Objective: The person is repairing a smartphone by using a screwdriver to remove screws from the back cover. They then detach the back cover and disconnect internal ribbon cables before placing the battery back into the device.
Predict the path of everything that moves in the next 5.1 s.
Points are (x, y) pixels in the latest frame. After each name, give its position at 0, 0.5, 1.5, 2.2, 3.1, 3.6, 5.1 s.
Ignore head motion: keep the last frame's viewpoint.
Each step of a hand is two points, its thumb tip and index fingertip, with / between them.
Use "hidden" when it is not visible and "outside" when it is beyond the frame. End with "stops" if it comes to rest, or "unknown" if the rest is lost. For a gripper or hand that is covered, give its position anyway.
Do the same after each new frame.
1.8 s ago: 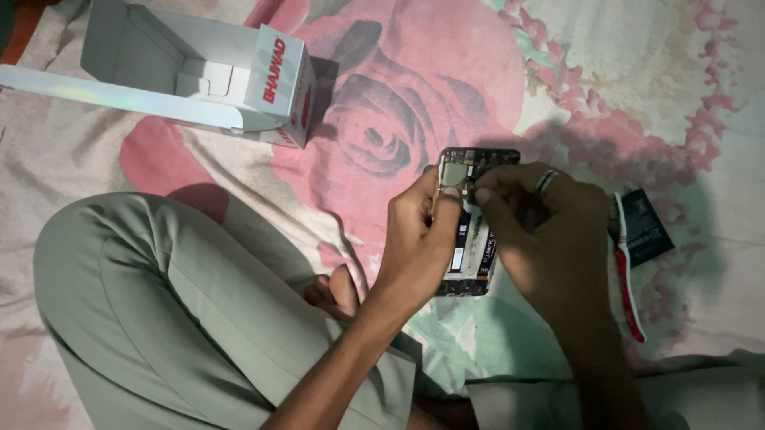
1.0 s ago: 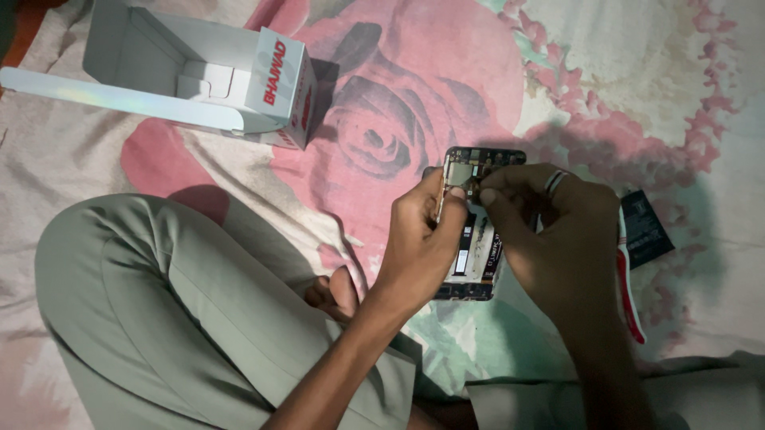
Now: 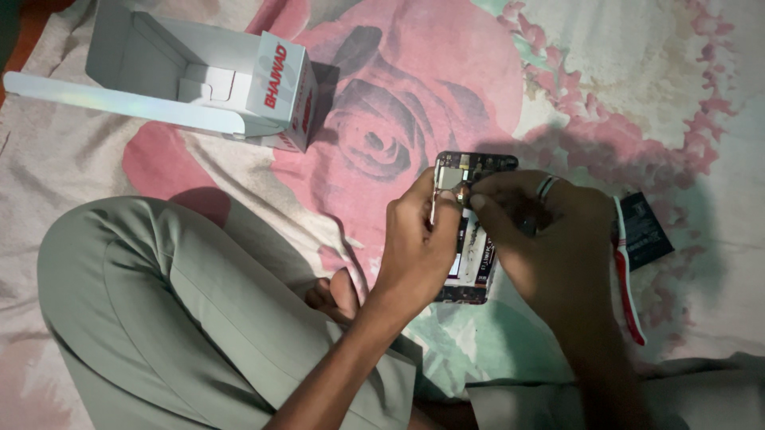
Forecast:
opened smartphone: (467, 227) (473, 229) (444, 227) (452, 196) (466, 207) (474, 216) (457, 212)
black phone battery: (642, 231) (642, 231) (668, 199) (461, 221) (466, 230) (476, 233) (459, 226)
left hand: (449, 191)/(465, 186) (457, 186)/(477, 195) (430, 190)/(443, 181) (410, 164)/(451, 162) (436, 177)/(462, 164) (460, 197)/(475, 176) (443, 187)/(465, 183)
right hand: (484, 201)/(486, 192) (491, 201)/(498, 184) (661, 201)/(702, 186) (475, 229)/(494, 202) (482, 214)/(500, 197) (494, 202)/(510, 195) (464, 265)/(483, 197)

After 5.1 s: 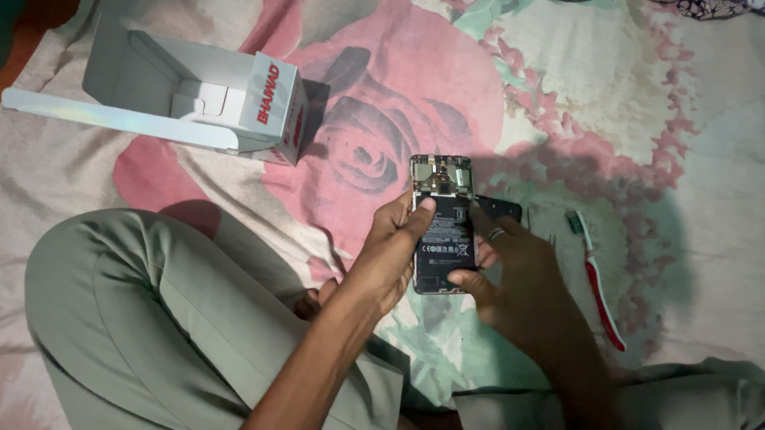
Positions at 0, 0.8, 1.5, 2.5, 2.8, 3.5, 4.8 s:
opened smartphone: (443, 223) (458, 233) (466, 238) (469, 235) stops
black phone battery: (445, 236) (457, 248) stops
left hand: (430, 199)/(451, 195) (450, 216)/(470, 204) (462, 224)/(482, 214) (466, 222)/(483, 207) (458, 218)/(478, 205) stops
right hand: (451, 274)/(468, 209) (493, 222)/(491, 203) (495, 214)/(490, 203) (492, 206)/(485, 200) (495, 210)/(487, 194) (493, 210)/(488, 199) (488, 209)/(486, 201)

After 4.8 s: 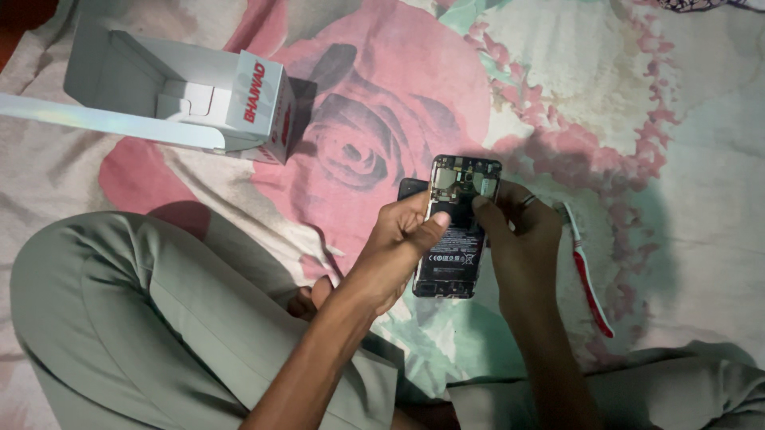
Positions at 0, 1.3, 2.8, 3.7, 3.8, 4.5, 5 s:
opened smartphone: (455, 226) (457, 229) (457, 224) (453, 217) (442, 201) (434, 186) (436, 190)
black phone battery: (453, 241) (454, 245) (455, 239) (458, 205) (446, 186) (437, 171) (440, 177)
left hand: (449, 214)/(470, 200) (451, 215)/(470, 205) (449, 215)/(469, 200) (446, 245)/(454, 209) (438, 229)/(440, 195) (438, 229)/(429, 176) (447, 246)/(435, 185)
right hand: (478, 202)/(476, 195) (482, 202)/(478, 195) (476, 203)/(474, 191) (521, 188)/(505, 178) (499, 200)/(485, 198) (467, 225)/(458, 225) (461, 231)/(458, 231)

